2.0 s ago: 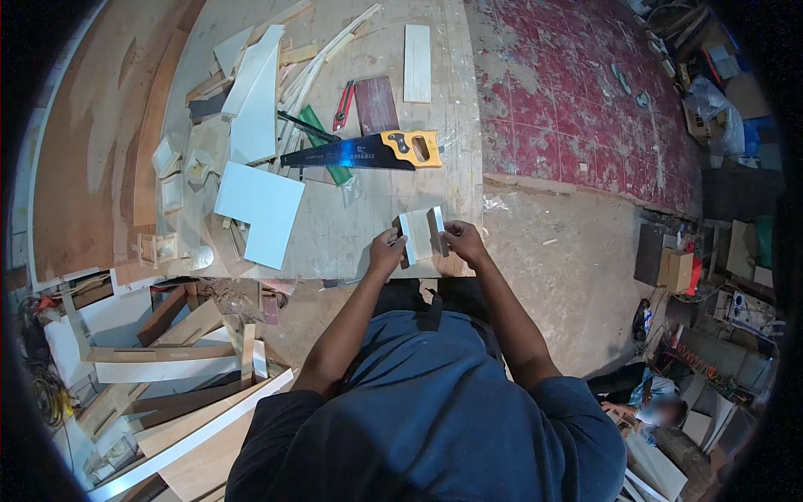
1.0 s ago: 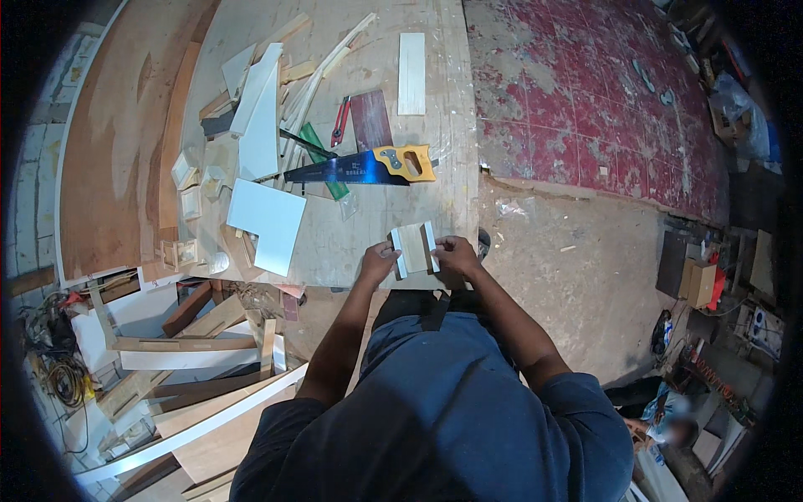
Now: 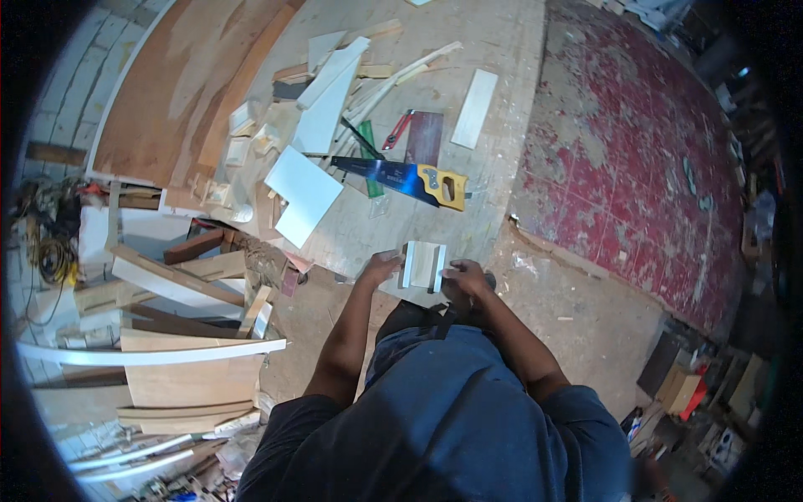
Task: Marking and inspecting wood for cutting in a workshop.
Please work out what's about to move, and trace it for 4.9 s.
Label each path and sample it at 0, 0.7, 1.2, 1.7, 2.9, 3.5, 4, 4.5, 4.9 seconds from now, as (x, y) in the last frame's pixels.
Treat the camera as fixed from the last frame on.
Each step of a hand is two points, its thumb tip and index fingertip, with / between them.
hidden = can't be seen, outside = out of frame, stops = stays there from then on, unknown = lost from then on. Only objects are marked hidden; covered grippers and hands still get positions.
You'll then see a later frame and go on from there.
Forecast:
hand saw with yellow handle: (405, 179) (405, 179) (398, 173) (404, 178) (404, 178) (410, 166) (532, 241) (504, 273) (489, 256)
white L-shaped board: (305, 192) (305, 192) (304, 193) (305, 195) (287, 204) (295, 199) (303, 205) (314, 173) (307, 175)
dark marking pen: hidden hidden hidden hidden (481, 205) (486, 263) (488, 309) (465, 319) (459, 304)
left hand: (396, 258)/(395, 257) (301, 245)/(277, 241) (297, 232)/(293, 227) (295, 232)/(292, 228) (272, 244)/(275, 237) (288, 248)/(292, 236) (328, 236)/(332, 220) (321, 214)/(322, 198) (317, 217)/(312, 203)
right hand: (445, 270)/(449, 263) (485, 218)/(499, 208) (423, 198)/(436, 172) (373, 195)/(373, 192) (469, 197)/(486, 200) (476, 175)/(484, 176) (514, 282)/(505, 278) (487, 287)/(478, 284) (475, 272)/(470, 274)

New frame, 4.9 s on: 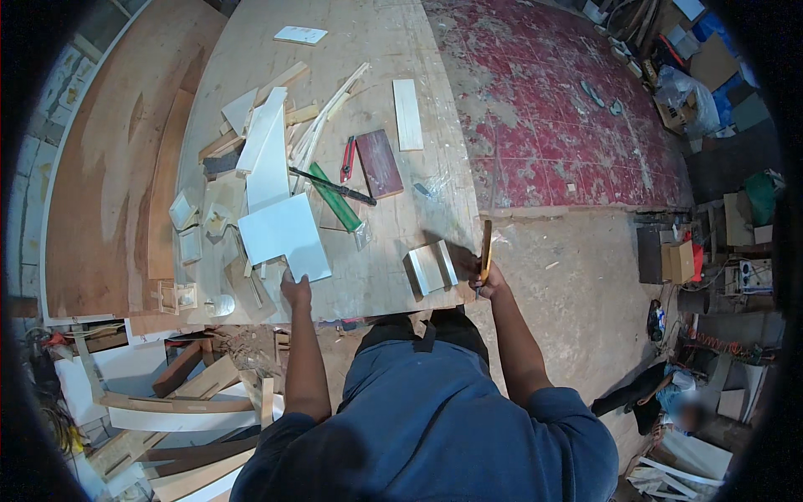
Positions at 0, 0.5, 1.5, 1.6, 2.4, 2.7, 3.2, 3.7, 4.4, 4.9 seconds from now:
small wooden U-shaped assembly: (432, 267) (435, 268) (372, 286) (361, 289) (352, 289) stops
hand saw with yellow handle: (487, 235) (476, 233) (381, 235) (370, 240) (360, 242) (391, 240) (496, 231) (550, 232) (604, 217) (590, 217)
white L-shaped board: (286, 233) (292, 233) (292, 233) (292, 233) (290, 233) (289, 234) (285, 220) (328, 172) (475, 248) (477, 244)
dark marking pen: (478, 291) (479, 288) (427, 304) (417, 306) hidden hidden hidden (535, 307) (587, 288) (583, 291)
left hand: (309, 272)/(298, 261) (410, 271)/(413, 271) (361, 279)/(358, 282) (350, 281)/(347, 283) (333, 278)/(335, 282) (309, 269)/(296, 274) (299, 243)/(275, 251) (330, 204)/(315, 206) (450, 259)/(428, 255) (473, 268)/(437, 238)
right hand: (479, 257)/(475, 261) (472, 253)/(467, 257) (409, 275)/(402, 279) (398, 276)/(392, 281) (393, 275)/(384, 283) (421, 276)/(411, 282) (491, 276)/(485, 279) (547, 277)/(540, 278) (600, 260)/(592, 263) (592, 262)/(587, 265)

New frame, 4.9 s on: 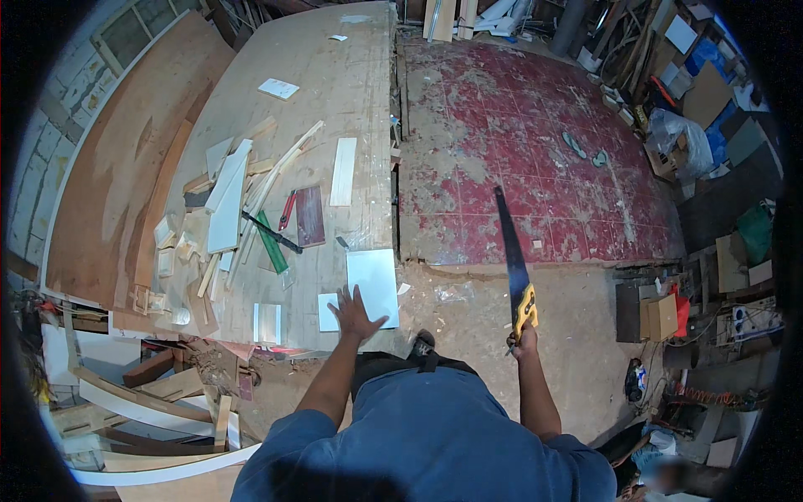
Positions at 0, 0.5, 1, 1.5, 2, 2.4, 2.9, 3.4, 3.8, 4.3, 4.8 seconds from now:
hand saw with yellow handle: (517, 270) (403, 283) (391, 301) (397, 310) (393, 311) (391, 306) (405, 291) (394, 302) (391, 299) (387, 303) (386, 326)
dark marking pen: (512, 348) (458, 331) hidden hidden hidden hidden (431, 350) (428, 350) (427, 351) (408, 359) (408, 377)
left hand: (385, 318)/(352, 287) (383, 332)/(346, 300) (366, 326)/(333, 295) (369, 317)/(342, 290) (374, 320)/(344, 290) (373, 314)/(346, 284) (386, 305)/(360, 276) (389, 307)/(374, 275) (385, 303)/(371, 275) (385, 303)/(369, 274) (357, 341)/(357, 303)
right hand: (524, 317)/(517, 321) (447, 303)/(450, 306) (436, 309)/(438, 308) (441, 313)/(444, 312) (442, 306)/(442, 312) (443, 305)/(438, 308) (452, 315)/(443, 321) (410, 350)/(406, 352) (413, 345)/(413, 343) (396, 355)/(398, 355) (397, 376)/(399, 372)

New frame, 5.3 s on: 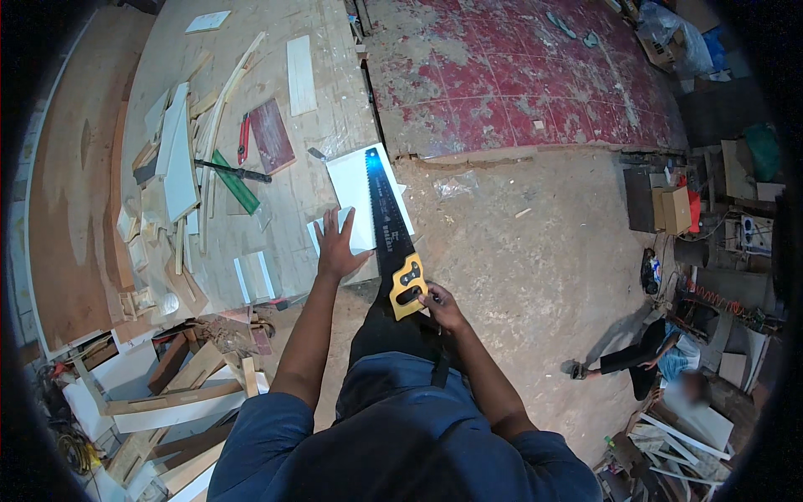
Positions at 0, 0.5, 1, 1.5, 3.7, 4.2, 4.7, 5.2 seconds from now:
hand saw with yellow handle: (394, 238) (441, 222) (481, 210) (437, 231) (388, 237) stops
white L-shaped board: (355, 208) (368, 238) (354, 221) (317, 195) (325, 195) stops
dark marking pen: (435, 297) (475, 311) (505, 306) (518, 274) hidden hidden hidden hidden
left hand: (366, 255)/(348, 210) (359, 280)/(350, 232) (392, 255)/(352, 214) (333, 242)/(299, 213) (363, 242)/(357, 253) (364, 245)/(358, 256) (364, 240)/(358, 250) (364, 232)/(359, 247)
right hand: (417, 297)/(415, 292) (463, 280)/(461, 278) (502, 273)/(500, 272) (509, 244)/(504, 251) (437, 202)/(438, 210) stops

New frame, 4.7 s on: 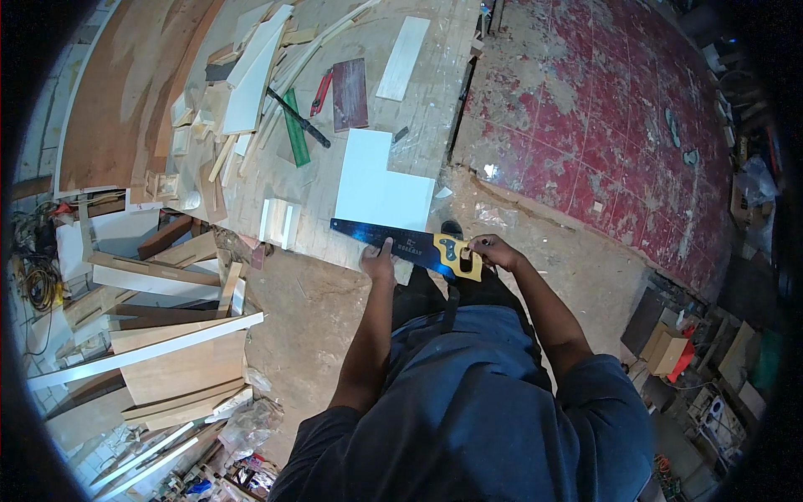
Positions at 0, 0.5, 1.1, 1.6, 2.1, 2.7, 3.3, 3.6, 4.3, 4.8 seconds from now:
dark marking pen: hidden hidden hidden hidden hidden hidden hidden hidden (501, 209) (415, 210)
right hand: (470, 243)/(468, 252) (468, 244)/(465, 251) (467, 243)/(464, 249) (469, 242)/(467, 251) (469, 243)/(466, 250) (469, 242)/(467, 250) (470, 242)/(468, 251) (470, 242)/(468, 250) (487, 212)/(488, 217) (407, 217)/(408, 213)

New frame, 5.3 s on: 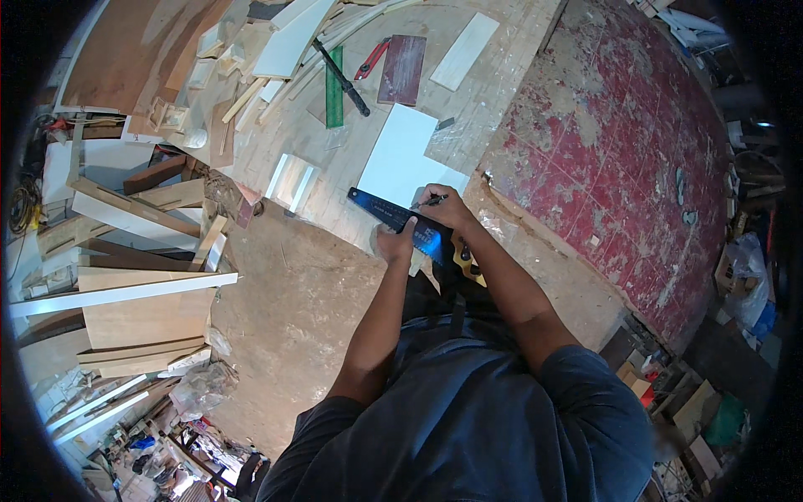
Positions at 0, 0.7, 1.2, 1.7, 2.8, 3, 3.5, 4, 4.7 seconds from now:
hand saw with yellow handle: (424, 235) (424, 234) (424, 235) (424, 234) (421, 235) (423, 235) (424, 234) (415, 239) (512, 263)
white L-shaped board: (403, 164) (403, 164) (403, 164) (403, 164) (403, 164) (403, 164) (403, 164) (403, 164) (414, 177)
dark marking pen: (430, 201) (431, 202) (431, 202) (432, 201) (427, 203) (428, 203) (449, 194) (499, 257) (492, 333)
left hand: (414, 219)/(396, 224) (412, 220)/(395, 222) (414, 219)/(391, 224) (415, 219)/(391, 224) (412, 220)/(394, 223) (415, 221)/(389, 223) (416, 220)/(395, 225) (412, 232)/(405, 225) (399, 177)/(429, 159)
right hand: (420, 209)/(422, 205) (419, 210)/(422, 206) (420, 210)/(424, 206) (420, 210)/(424, 206) (417, 209)/(421, 204) (417, 209)/(422, 204) (437, 196)/(436, 195) (487, 246)/(485, 250) (505, 314)/(492, 308)

